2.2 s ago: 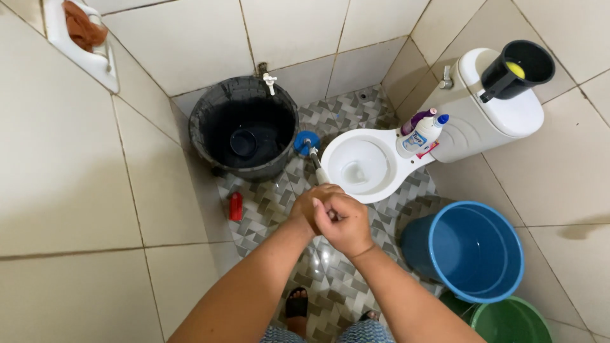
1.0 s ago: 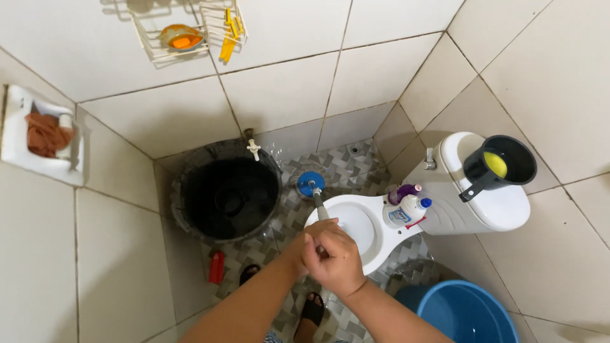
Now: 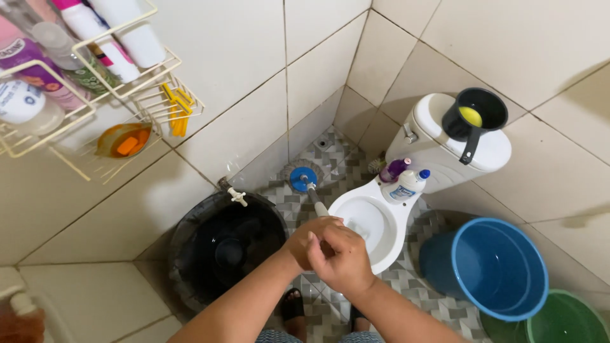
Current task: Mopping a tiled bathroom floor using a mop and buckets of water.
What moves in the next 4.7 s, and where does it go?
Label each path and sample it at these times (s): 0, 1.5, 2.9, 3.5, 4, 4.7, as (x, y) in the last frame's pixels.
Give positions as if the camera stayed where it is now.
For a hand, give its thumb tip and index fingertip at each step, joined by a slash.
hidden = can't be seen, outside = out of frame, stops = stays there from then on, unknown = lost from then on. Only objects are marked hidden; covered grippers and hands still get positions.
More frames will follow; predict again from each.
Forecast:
mop with blue round head and white handle: (319, 207) (325, 202) (335, 196) (357, 183) (348, 178) (332, 191)
left hand: (342, 248)/(339, 244) (346, 246)/(343, 241) (346, 231)/(352, 218) (374, 224)/(373, 217) (365, 216)/(362, 208) (349, 231)/(348, 222)
right hand: (312, 238)/(322, 245) (322, 229)/(329, 235) (317, 215)/(320, 212) (350, 198)/(356, 199) (340, 204)/(348, 209) (328, 212)/(332, 218)

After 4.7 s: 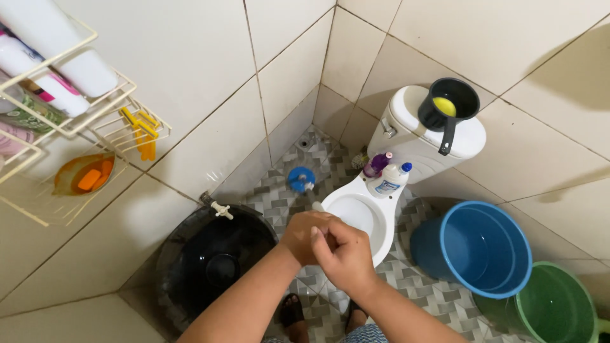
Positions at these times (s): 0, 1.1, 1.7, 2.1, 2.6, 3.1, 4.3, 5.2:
mop with blue round head and white handle: (316, 206) (296, 218) (285, 231) (335, 229) (361, 198) (366, 196) (330, 203) outside
left hand: (338, 245)/(337, 235) (322, 260)/(321, 253) (323, 261)/(316, 256) (371, 246)/(369, 222) (385, 233)/(375, 205) (384, 230)/(381, 212) (357, 235)/(352, 233) (407, 319)/(399, 288)
right hand: (315, 232)/(320, 237) (294, 262)/(301, 264) (297, 266)/(313, 271) (346, 253)/(366, 260) (363, 228)/(374, 232) (359, 220)/(369, 226) (333, 222)/(344, 231) outside

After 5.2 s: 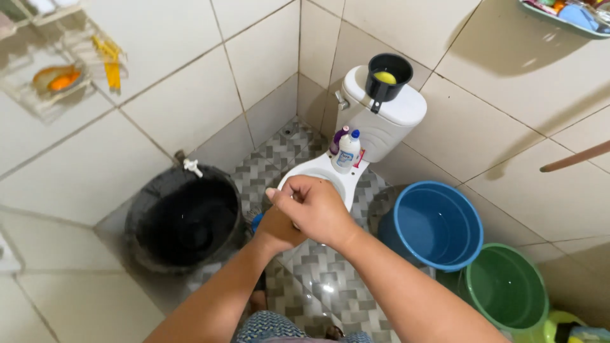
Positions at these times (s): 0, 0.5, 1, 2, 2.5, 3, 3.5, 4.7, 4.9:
mop with blue round head and white handle: (261, 222) (350, 232) (435, 242) (579, 299) outside outside outside outside outside
left hand: (312, 224)/(310, 201) (399, 281)/(393, 246) (435, 250)/(434, 240) (481, 183)/(509, 188) outside outside outside outside outside
right hand: (271, 194)/(287, 210) (370, 260)/(384, 272) (451, 193)/(453, 207) outside unknown

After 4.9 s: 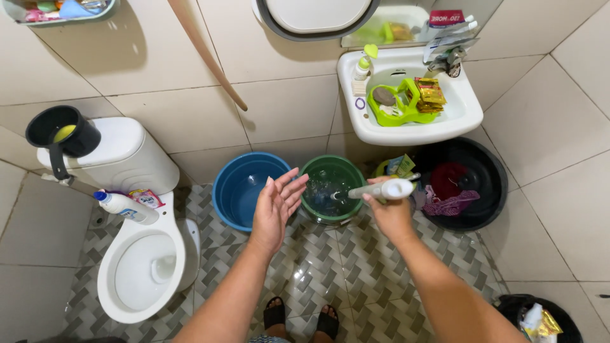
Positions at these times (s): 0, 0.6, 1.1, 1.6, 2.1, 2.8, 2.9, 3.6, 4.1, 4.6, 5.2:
mop with blue round head and white handle: (358, 192) (373, 166) (365, 179) (355, 197) (369, 155) (420, 168) (417, 190) (392, 217) (287, 250) (197, 295) outside
left hand: (268, 178)/(297, 169) (251, 178)/(287, 164) (259, 178)/(292, 167) (273, 192)/(303, 182) (273, 177)/(305, 167) (239, 158)/(305, 137) (221, 166)/(293, 139) (177, 194)/(259, 150) (258, 244)/(253, 213) (223, 285)/(215, 267) (181, 328)/(170, 327)
right hand: (365, 195)/(373, 182) (395, 147)/(413, 122) (379, 172)/(392, 153) (356, 204)/(363, 189) (382, 129)/(399, 104) (485, 92)/(554, 11) (484, 131)/(544, 56) (475, 180)/(505, 111) (292, 240)/(287, 212) (183, 303)/(173, 284) outside

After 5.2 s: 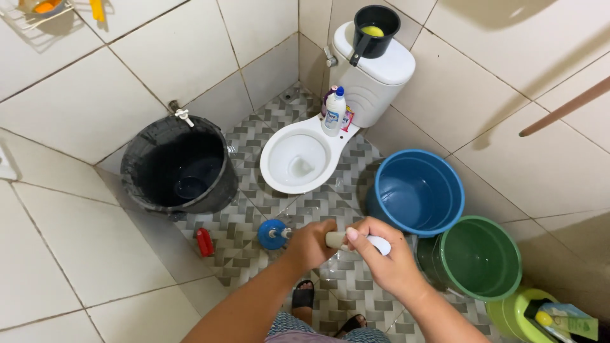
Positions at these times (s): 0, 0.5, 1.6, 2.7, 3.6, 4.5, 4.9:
mop with blue round head and white handle: (331, 239) (384, 265) (401, 286) (420, 287) (330, 323) (411, 261) (373, 285)
left hand: (340, 243)/(334, 234) (387, 260)/(384, 251) (420, 320)/(417, 308) (450, 317)/(440, 299) (365, 325)/(357, 311) (422, 275)/(423, 269) (410, 294)/(398, 282)
right hand: (351, 235)/(351, 246) (412, 285)/(427, 292) outside outside outside (450, 330)/(442, 319) outside/(411, 338)

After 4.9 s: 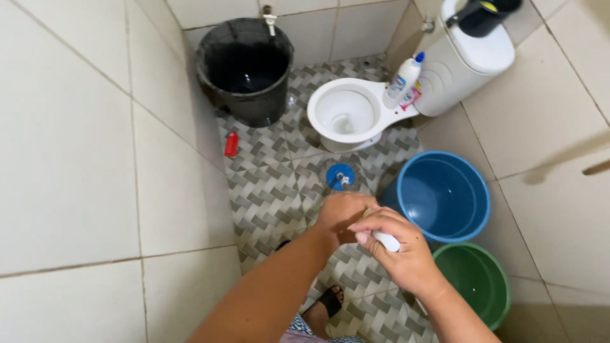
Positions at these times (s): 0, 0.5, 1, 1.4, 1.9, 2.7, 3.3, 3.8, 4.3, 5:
mop with blue round head and white handle: (349, 191) (264, 198) (276, 166) (288, 133) (280, 113) (311, 147) (405, 274) (366, 295) (276, 299) (385, 286)
left hand: (377, 227)/(372, 215) (290, 222)/(286, 213) (316, 201)/(316, 192) (307, 167)/(313, 149) (302, 155)/(303, 136) (321, 184)/(324, 163) (425, 314)/(434, 296) (418, 342)/(406, 317) (316, 319)/(307, 299) (420, 324)/(416, 306)
right hand: (359, 237)/(356, 229) (271, 248)/(266, 244) (290, 188)/(286, 185) (302, 154)/(295, 152) (285, 127)/(272, 122) (312, 176)/(303, 169) (444, 336)/(428, 324) outside outside outside

